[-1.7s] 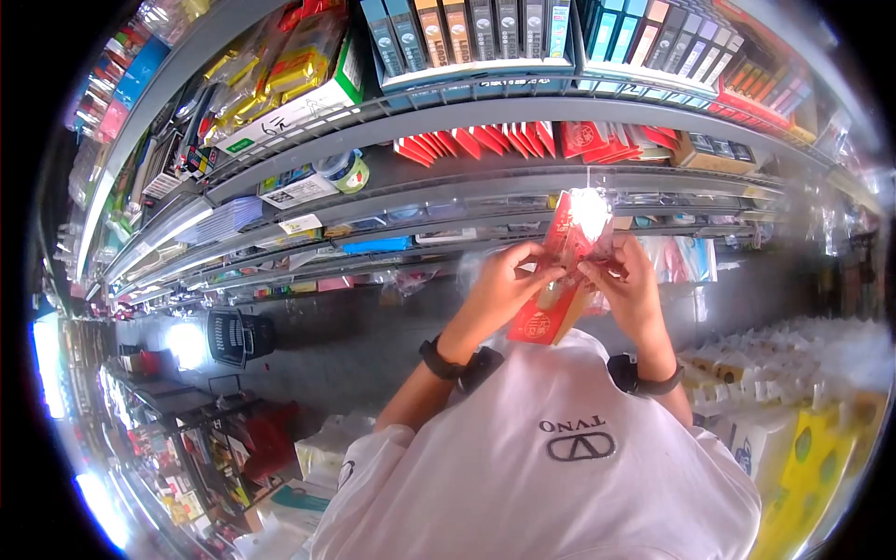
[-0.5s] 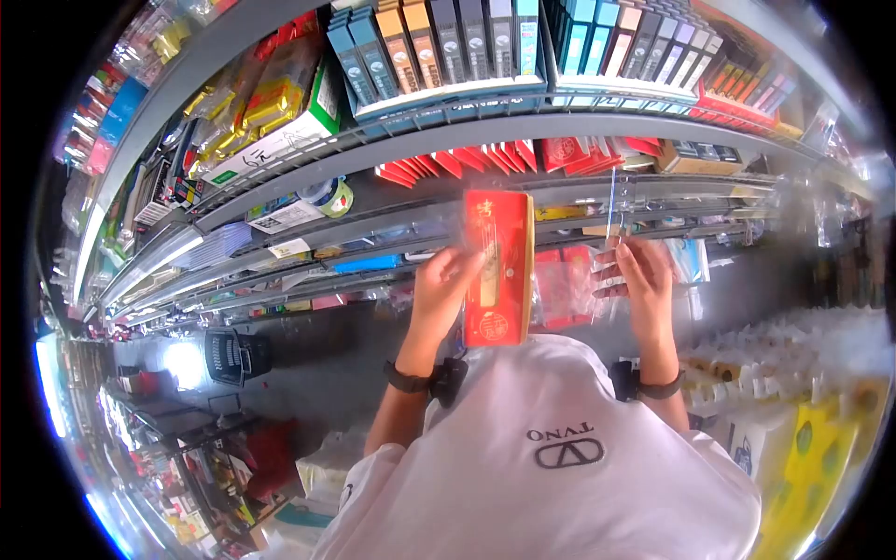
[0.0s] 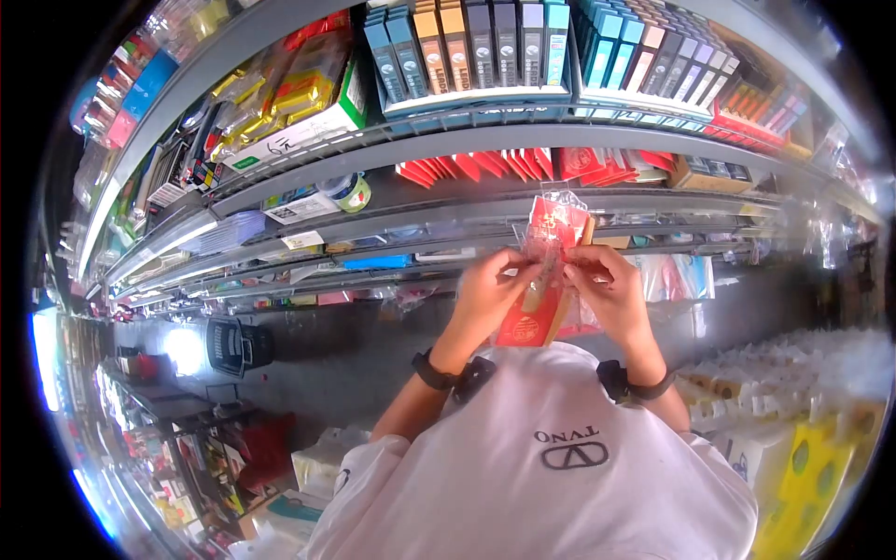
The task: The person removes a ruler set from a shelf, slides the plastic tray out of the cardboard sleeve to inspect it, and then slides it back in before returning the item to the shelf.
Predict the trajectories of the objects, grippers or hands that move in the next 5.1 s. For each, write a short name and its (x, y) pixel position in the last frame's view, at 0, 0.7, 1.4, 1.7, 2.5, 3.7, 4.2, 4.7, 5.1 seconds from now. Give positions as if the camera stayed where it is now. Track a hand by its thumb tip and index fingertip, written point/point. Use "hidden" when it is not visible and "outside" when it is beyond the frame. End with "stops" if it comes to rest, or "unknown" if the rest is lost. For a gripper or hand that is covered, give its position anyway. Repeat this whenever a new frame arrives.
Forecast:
red ruler set sleeve: (546, 272) (547, 291) (558, 287) (547, 282) (549, 292) (523, 278) (533, 270) (555, 255) (544, 254)
clear plastic ruler: (552, 249) (551, 260) (544, 275) (547, 289) (543, 273) (649, 301) (713, 281) (586, 270) (597, 259)
left hand: (534, 271)/(531, 267) (536, 280)/(538, 279) (551, 316)/(553, 278) (538, 297)/(538, 271) (539, 286)/(537, 289) (510, 272)/(509, 258) (532, 283)/(523, 251) (551, 285)/(544, 237) (534, 270)/(513, 217)
right hand: (571, 273)/(573, 256) (562, 283)/(563, 268) (569, 291)/(561, 267) (565, 305)/(558, 269) (557, 296)/(567, 256) (639, 330)/(651, 343) (716, 290)/(713, 280) (595, 277)/(596, 264) (606, 255)/(602, 247)

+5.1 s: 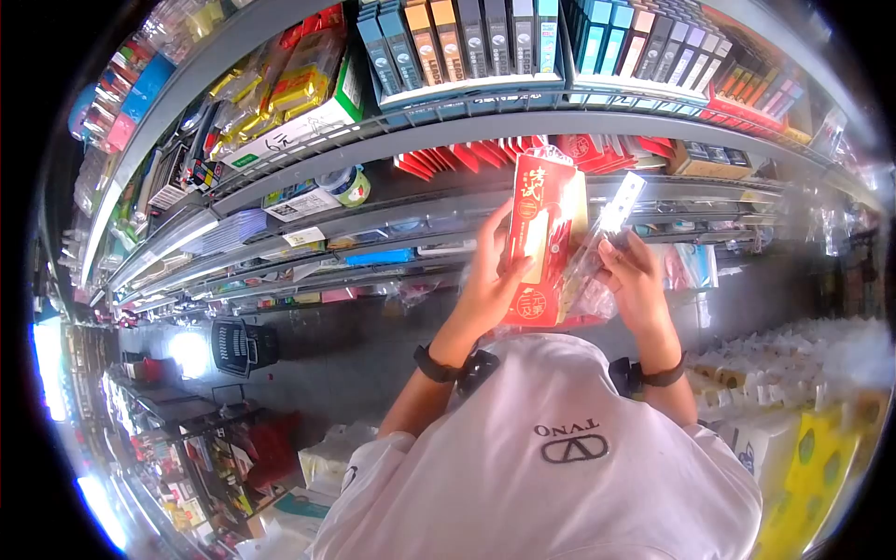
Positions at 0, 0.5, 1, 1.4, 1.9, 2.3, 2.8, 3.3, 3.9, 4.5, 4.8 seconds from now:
red ruler set sleeve: (543, 241) (551, 233) (545, 247) (548, 249) (547, 246) (551, 248) (562, 253) (551, 255) (500, 259) (481, 253) (471, 254)
clear plastic ruler: (596, 245) (602, 239) (595, 245) (602, 234) (579, 252) hidden hidden hidden hidden hidden hidden
left hand: (534, 258)/(511, 206) (539, 264)/(508, 209) (551, 285)/(535, 224) (548, 283)/(534, 231) (558, 277)/(534, 224) (563, 279)/(537, 231) (543, 277)/(529, 227) (525, 279)/(515, 236) (480, 283)/(475, 248) (469, 280)/(468, 248) (458, 279)/(456, 246)
right hand: (605, 240)/(601, 234) (607, 243)/(594, 229) (604, 247)/(597, 238) (601, 248)/(606, 235) (567, 268)/(576, 237) (569, 275)/(572, 240) (579, 266)/(570, 250) (572, 267)/(566, 252) (525, 269)/(520, 252) (499, 268)/(490, 234) (531, 243)/(529, 226)

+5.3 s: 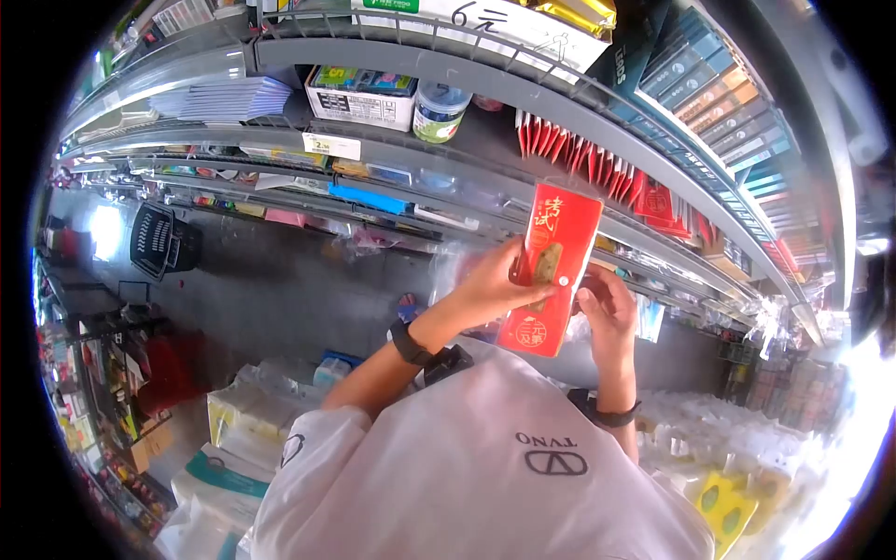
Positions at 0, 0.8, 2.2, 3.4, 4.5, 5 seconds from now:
red ruler set sleeve: (552, 269) (585, 288) (569, 304) (653, 298) (687, 243) (673, 209)
left hand: (553, 288)/(547, 255) (552, 322)/(547, 285) (517, 259)/(517, 252) (622, 248)/(633, 243) (755, 558)/(811, 490) outside/(780, 532)
right hand: (582, 291)/(581, 269) (566, 313)/(579, 281) (625, 300)/(619, 290) (662, 334)/(672, 315) (696, 256)/(707, 247) (662, 196)/(672, 183)

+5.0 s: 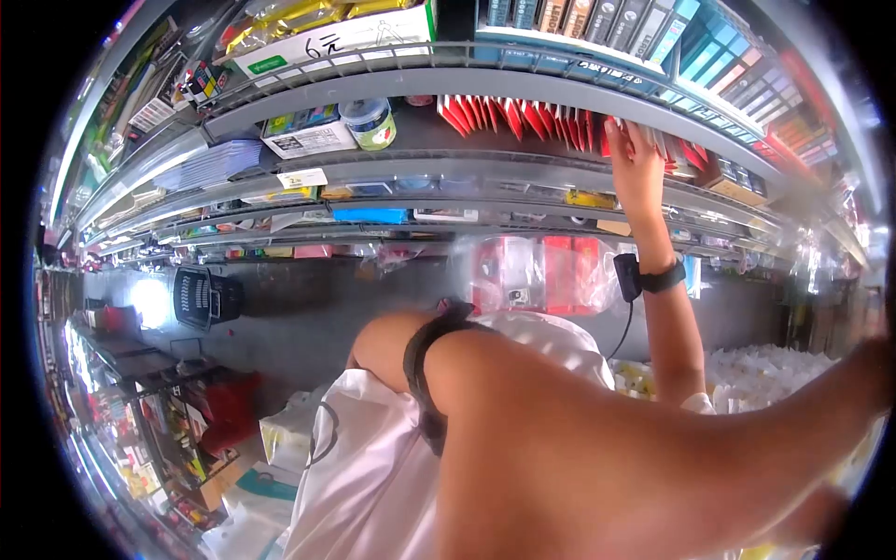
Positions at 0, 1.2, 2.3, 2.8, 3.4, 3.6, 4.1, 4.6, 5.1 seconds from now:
red ruler set sleeve: hidden (651, 149) (672, 217) (655, 252) (659, 259) (667, 281) (641, 238) (646, 231) (642, 246)
left hand: outside/(778, 559) (639, 175)/(648, 156) (592, 177)/(587, 159) (618, 223)/(614, 201) (615, 236)/(613, 213) (626, 248)/(622, 229) (632, 257)/(634, 221) (646, 265)/(641, 248) (637, 259)/(632, 234)
right hand: (610, 127)/(620, 110) (644, 165)/(656, 147) (716, 261)/(703, 268) (700, 274)/(692, 267) (690, 286)/(695, 278) (701, 297)/(719, 293) (673, 293)/(676, 274) (662, 276)/(682, 240) (679, 267)/(666, 261)

